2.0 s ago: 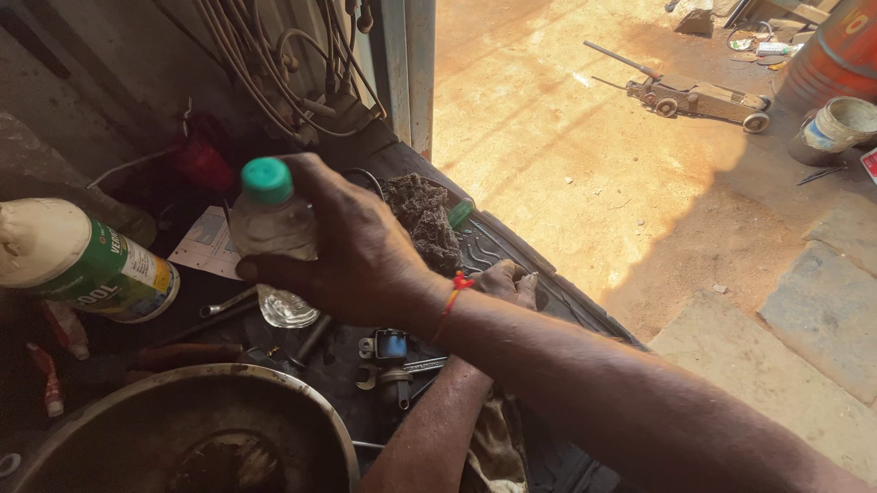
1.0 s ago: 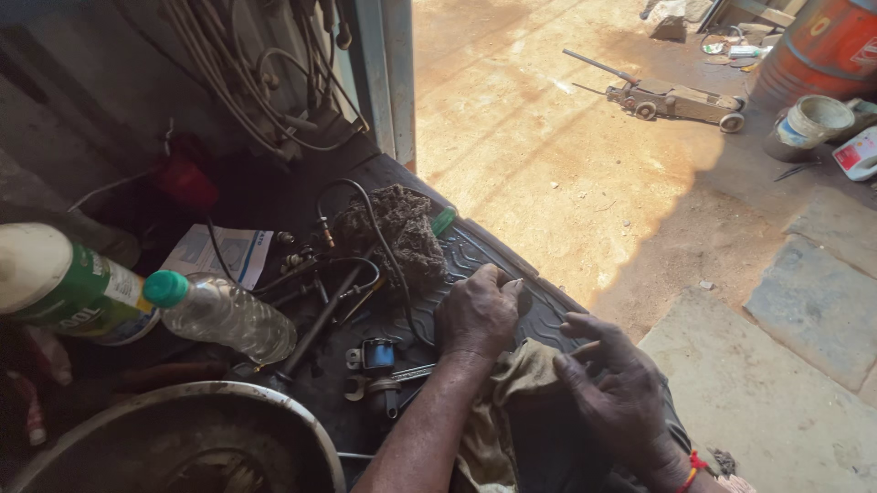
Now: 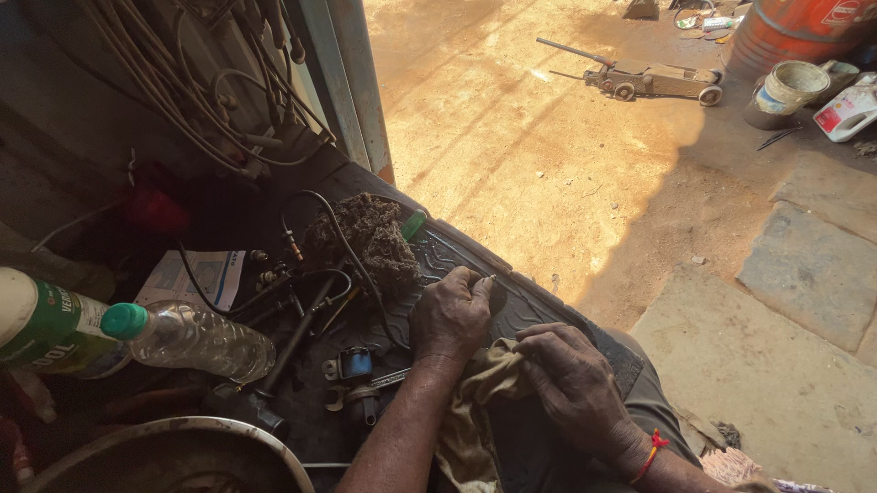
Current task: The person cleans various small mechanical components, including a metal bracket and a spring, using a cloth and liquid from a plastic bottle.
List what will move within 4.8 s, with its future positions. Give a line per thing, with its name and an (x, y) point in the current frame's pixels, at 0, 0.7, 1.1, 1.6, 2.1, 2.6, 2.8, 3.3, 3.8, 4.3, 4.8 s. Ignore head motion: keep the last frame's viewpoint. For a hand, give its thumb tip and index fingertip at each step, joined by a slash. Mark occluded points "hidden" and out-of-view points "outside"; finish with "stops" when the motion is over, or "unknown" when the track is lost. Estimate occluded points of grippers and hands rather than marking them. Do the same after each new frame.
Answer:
dirty khaki cloth: (482, 400) (606, 317) (546, 340) (542, 344) (561, 296) (541, 348) (540, 355) (536, 329) (525, 340) (583, 387) (496, 456)
bent black fuel pipe with brass end: (367, 278) (381, 291) (384, 277) (387, 277) (380, 277) (382, 275) (381, 276) (382, 280) (384, 280) (383, 278) (367, 244)
left hand: (487, 280)/(479, 288) (479, 291)/(473, 285) (481, 298)/(484, 296) (478, 300)/(481, 298) (484, 296)/(484, 290) (488, 305)/(485, 298) (487, 305)/(484, 299) (470, 285)/(478, 294) (485, 264)/(481, 294) (484, 283)/(485, 292) (490, 290)/(494, 296)
right hand: (526, 361)/(521, 345) (673, 253)/(658, 267) (495, 300)/(487, 280) (491, 289)/(495, 285) (557, 229)/(549, 225) (499, 295)/(502, 290) (498, 293)/(504, 294) (526, 264)/(516, 261) (484, 297)/(488, 291) (568, 292)/(541, 296) (352, 319)/(337, 300)

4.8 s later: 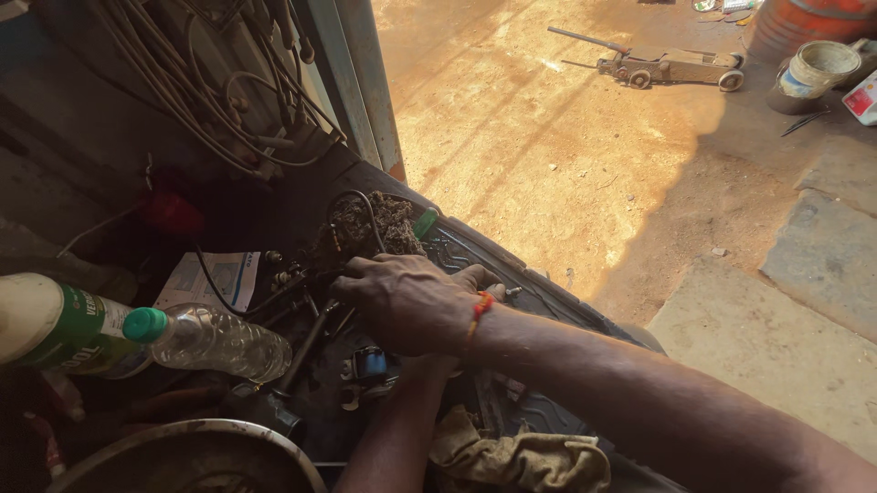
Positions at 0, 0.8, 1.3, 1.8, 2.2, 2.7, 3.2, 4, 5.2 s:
bent black fuel pipe with brass end: (377, 240) (384, 273) (402, 277) (406, 271) (394, 243) stops
S-curved metal fuel pipe: (290, 286) (377, 250) (427, 276) (414, 235) (397, 203) (400, 213) (401, 210) (405, 213) (394, 183)
left hand: (503, 283)/(507, 289) (499, 283)/(499, 286) (489, 282)/(499, 287) (474, 257)/(493, 259) (444, 243)/(481, 260) (437, 246)/(443, 230) (438, 238)/(446, 229) (447, 241)/(453, 233) (459, 231)/(468, 217)
right hand: (365, 314)/(349, 295) (546, 241)/(526, 255) (598, 330)/(582, 311) (546, 311)/(539, 295) (528, 295)/(521, 280) (524, 292)/(518, 281) (529, 294)/(517, 280) (530, 303)/(524, 287) (531, 300)/(522, 280)

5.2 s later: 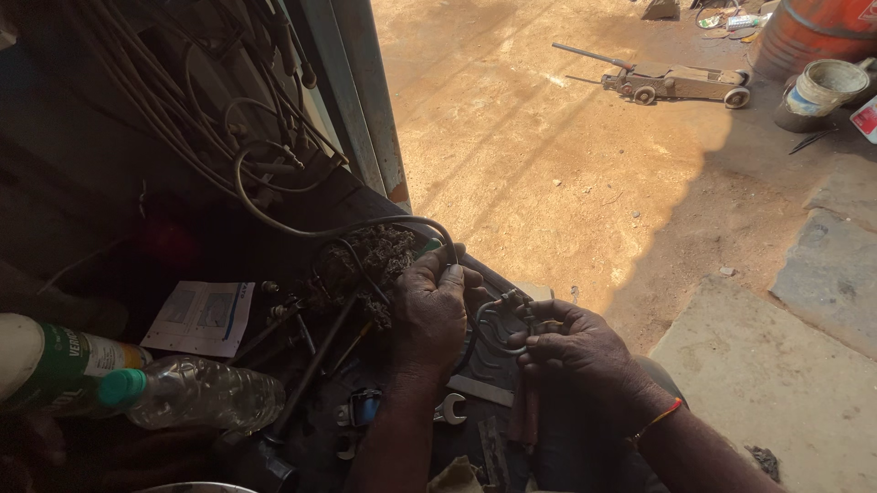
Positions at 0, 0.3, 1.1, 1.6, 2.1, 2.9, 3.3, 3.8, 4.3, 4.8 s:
dirty khaki cloth: (456, 478) (456, 478) (456, 478) (456, 478) (456, 478) (456, 478) (456, 478) (456, 478) outside (519, 392)
bent black fuel pipe with brass end: (384, 301) (384, 301) (384, 301) (384, 301) (384, 301) (402, 343) (400, 342) (390, 333) (388, 345) (388, 352)
S-curved metal fuel pipe: (384, 219) (390, 221) (359, 275) (363, 275) (362, 273) (296, 257) (296, 279) (286, 284) stops
left hand: (453, 269)/(462, 253) (451, 272)/(464, 258) (395, 290)/(410, 280) (399, 289)/(409, 278) (395, 282)/(407, 271) (279, 252)/(293, 245) (335, 248)/(334, 247) (489, 310)/(487, 303) (496, 328)/(493, 317) (496, 332)/(496, 324)
right hand: (530, 339)/(520, 316) (538, 342)/(533, 320) (522, 283)/(521, 257) (530, 276)/(530, 252) (529, 281)/(529, 261) (539, 272)/(537, 256) (526, 283)/(516, 272) (548, 451)/(540, 420) (620, 444)/(607, 453) (527, 337)/(512, 309)

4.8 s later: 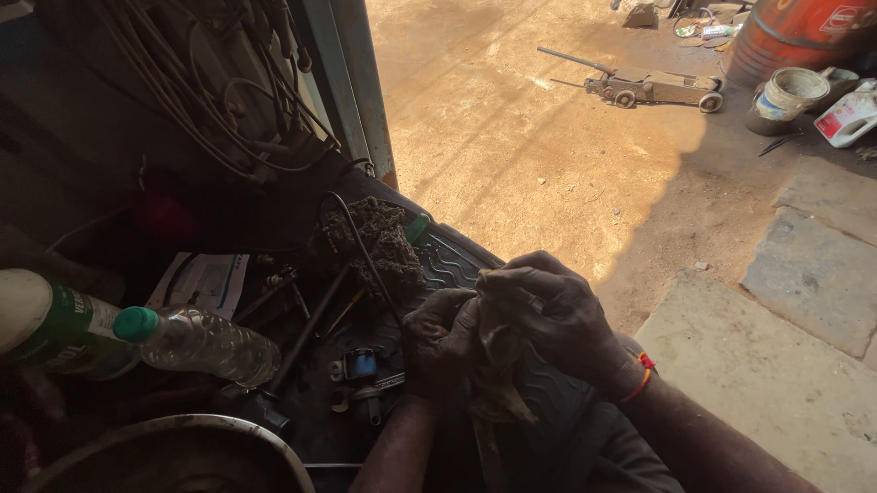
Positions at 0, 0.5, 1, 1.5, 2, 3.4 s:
dirty khaki cloth: (499, 345) (493, 363) (502, 313) (489, 350) (511, 321) (463, 445)
left hand: (479, 300)/(480, 294) (472, 297)/(473, 308) (469, 297)/(472, 307) (469, 297)/(471, 304) (468, 298)/(468, 306) (460, 284)/(464, 283)
right hand: (508, 301)/(495, 275) (477, 299)/(478, 286) (533, 227)/(520, 236) (488, 289)/(487, 285) (552, 239)/(535, 245) (483, 437)/(483, 431)

